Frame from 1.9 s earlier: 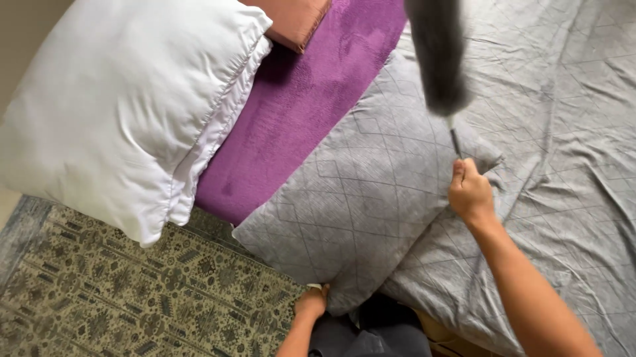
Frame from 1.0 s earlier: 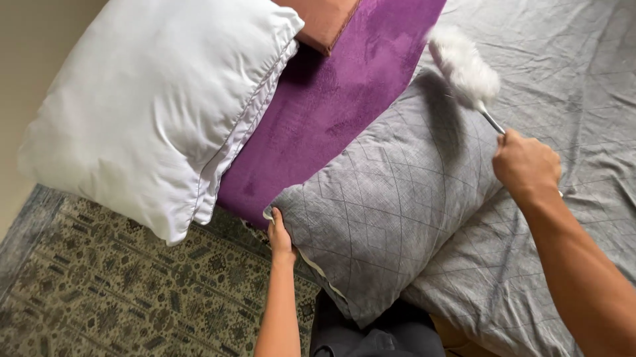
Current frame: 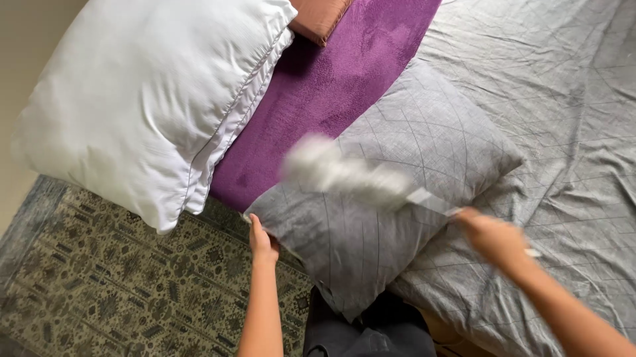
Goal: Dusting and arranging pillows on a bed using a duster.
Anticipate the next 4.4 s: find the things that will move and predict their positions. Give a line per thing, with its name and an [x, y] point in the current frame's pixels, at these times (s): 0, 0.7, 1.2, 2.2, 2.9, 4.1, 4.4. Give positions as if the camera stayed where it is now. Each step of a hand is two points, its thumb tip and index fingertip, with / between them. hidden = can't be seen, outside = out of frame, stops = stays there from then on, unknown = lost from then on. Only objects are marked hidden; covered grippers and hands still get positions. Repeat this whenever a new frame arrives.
white fluffy duster: [378, 186] [436, 234] [344, 294] [550, 189] [533, 129] outside [430, 221]
pillow in grey diamond-pattern case: [383, 178] [385, 179] [388, 172] [383, 187] [390, 195] [445, 155] [441, 151]
left hand: [248, 220]/[261, 215] [335, 265]/[352, 256] [329, 268]/[342, 258] [326, 286]/[325, 295] [276, 200]/[281, 205] [346, 243]/[324, 242] [353, 221]/[356, 228]
right hand: [465, 223]/[462, 221] [493, 292]/[495, 293] [458, 317]/[456, 316] [536, 240]/[533, 249] [537, 183]/[541, 200] [571, 323]/[555, 323] [466, 303]/[463, 312]

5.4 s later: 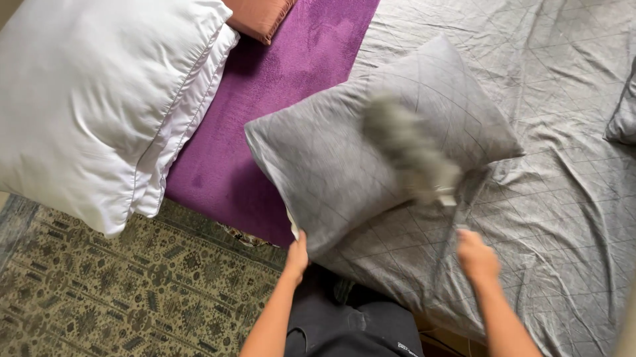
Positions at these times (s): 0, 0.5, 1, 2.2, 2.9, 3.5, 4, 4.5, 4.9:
white fluffy duster: [424, 171] [265, 203] [492, 123] [381, 63] [476, 111] [531, 169] [463, 158] [370, 107] [366, 138]
pillow in grey diamond-pattern case: [376, 144] [384, 138] [377, 148] [371, 152] [359, 159] [360, 149] [359, 148] [370, 156] [371, 148]
left hand: [299, 231]/[310, 234] [291, 189]/[282, 195] [294, 208]/[295, 219] [273, 175]/[274, 184] [272, 177]/[270, 186] [267, 173]/[267, 184] [282, 206]/[286, 206] [289, 221]/[286, 234] [299, 223]/[299, 230]
right hand: [460, 231]/[458, 238] [365, 249]/[367, 247] [489, 183]/[487, 196] [448, 114]/[435, 100] [506, 190]/[505, 175] [483, 245]/[493, 239] [436, 229]/[437, 225] [422, 143]/[422, 148] [414, 219]/[416, 225]

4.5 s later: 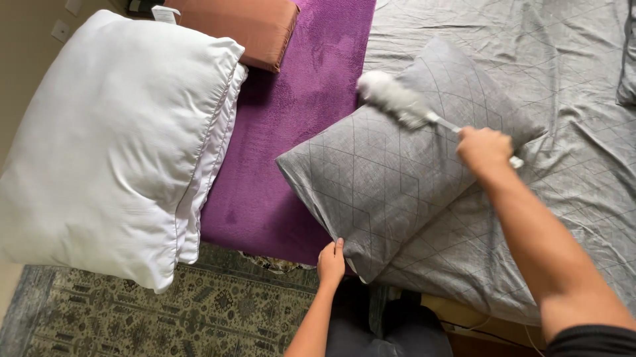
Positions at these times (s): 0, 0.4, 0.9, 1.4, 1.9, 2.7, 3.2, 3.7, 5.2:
white fluffy duster: [415, 111] [409, 143] [562, 174] [616, 210] stops
pillow in grey diamond-pattern case: [407, 159] [404, 152] [403, 155] [404, 164] [386, 182] [396, 172] [445, 166] [472, 160] [443, 106]
left hand: [339, 238]/[337, 251] [349, 238]/[347, 246] [349, 257]/[357, 258] [371, 269]/[376, 263] [281, 258]/[285, 262] [289, 262]/[291, 252] [294, 179]/[304, 177] [255, 112]/[266, 112] [303, 138]/[299, 138]
right hand: [465, 137]/[463, 142] [471, 211]/[472, 217] [571, 236]/[570, 244] [494, 279]/[484, 277] [469, 258]/[466, 255] [529, 172]/[518, 179] [615, 190]/[596, 191] outside [570, 176]/[560, 189]

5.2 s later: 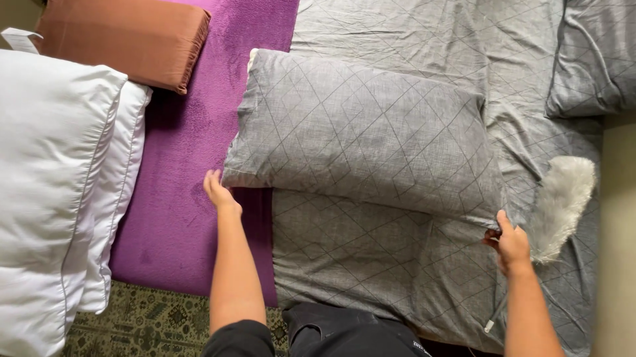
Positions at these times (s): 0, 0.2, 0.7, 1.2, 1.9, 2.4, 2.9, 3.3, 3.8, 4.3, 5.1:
pillow in grey diamond-pattern case: [366, 134] [374, 136] [371, 141] [367, 133] [370, 137] [375, 138] [375, 142] [372, 147] [380, 149] [388, 155] [383, 158]
left hand: [213, 176]/[212, 173] [230, 175]/[234, 175] [249, 194]/[240, 195] [230, 174]/[227, 178] [230, 172]/[232, 176] [262, 164]/[255, 149] [259, 190]/[255, 182] [255, 187]/[248, 193] [288, 216]/[288, 210] [312, 235]/[313, 233] [273, 218]/[276, 215]
right hand: [502, 212]/[493, 224] [498, 210]/[495, 219] [501, 209]/[493, 218] [510, 201]/[501, 213] [510, 210]/[510, 218] [502, 215]/[505, 228] [505, 217]/[512, 224] [500, 220]/[506, 227] [466, 221]/[494, 221] [322, 253]/[322, 257] [394, 231]/[399, 226]

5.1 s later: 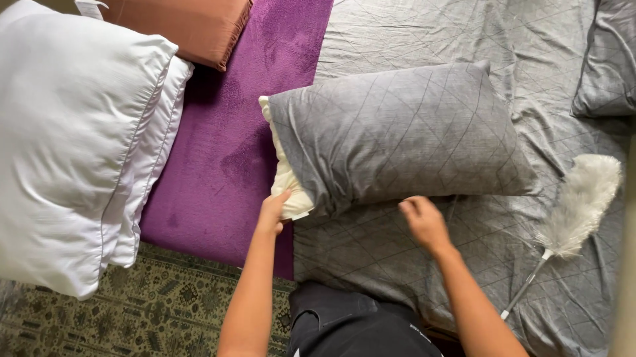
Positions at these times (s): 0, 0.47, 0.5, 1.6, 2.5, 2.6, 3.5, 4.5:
pillow in grey diamond-pattern case: [397, 137] [386, 126] [387, 128] [379, 162] [384, 165] [386, 163] [390, 168] [391, 174]
left hand: [292, 189]/[293, 189] [258, 169]/[262, 173] [256, 170]/[260, 174] [260, 170]/[263, 182] [258, 167]/[260, 177] [259, 178]/[259, 187] [240, 194]/[241, 201] [265, 150]/[271, 154]
right hand: [406, 204]/[411, 202] [526, 158]/[519, 165] [530, 158]/[524, 165] [494, 172]/[481, 185] [514, 190]/[512, 202] [505, 213]/[500, 228] [543, 218]/[550, 237] [529, 192]/[531, 213]

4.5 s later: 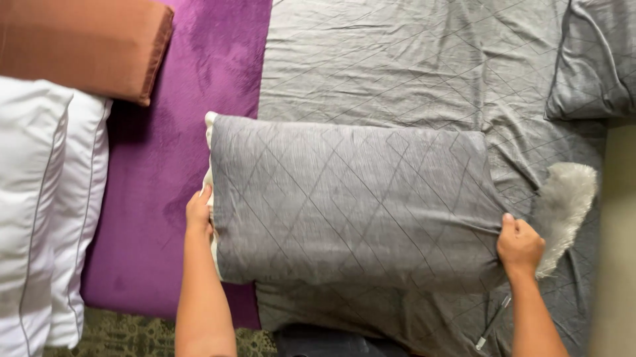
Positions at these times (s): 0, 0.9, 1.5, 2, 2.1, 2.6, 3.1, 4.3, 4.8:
pillow in grey diamond-pattern case: [353, 203] [350, 201] [348, 203] [361, 203] [364, 204] [369, 205] [362, 209] [344, 201] [348, 215]
left hand: [208, 185]/[216, 186] [197, 120]/[209, 126] [209, 238]/[211, 241] [194, 223]/[212, 220] [194, 217]/[207, 216] [211, 223]/[199, 228] [243, 180]/[230, 183] [217, 236]/[237, 234] [204, 233]/[219, 228]
right hand: [504, 215]/[506, 237] [513, 145]/[502, 154] [473, 261]/[464, 260] [496, 269]/[499, 283] [515, 277]/[517, 289] [519, 269]/[530, 277] [305, 249]/[324, 212] [329, 270]/[320, 273] [359, 279]/[360, 301]

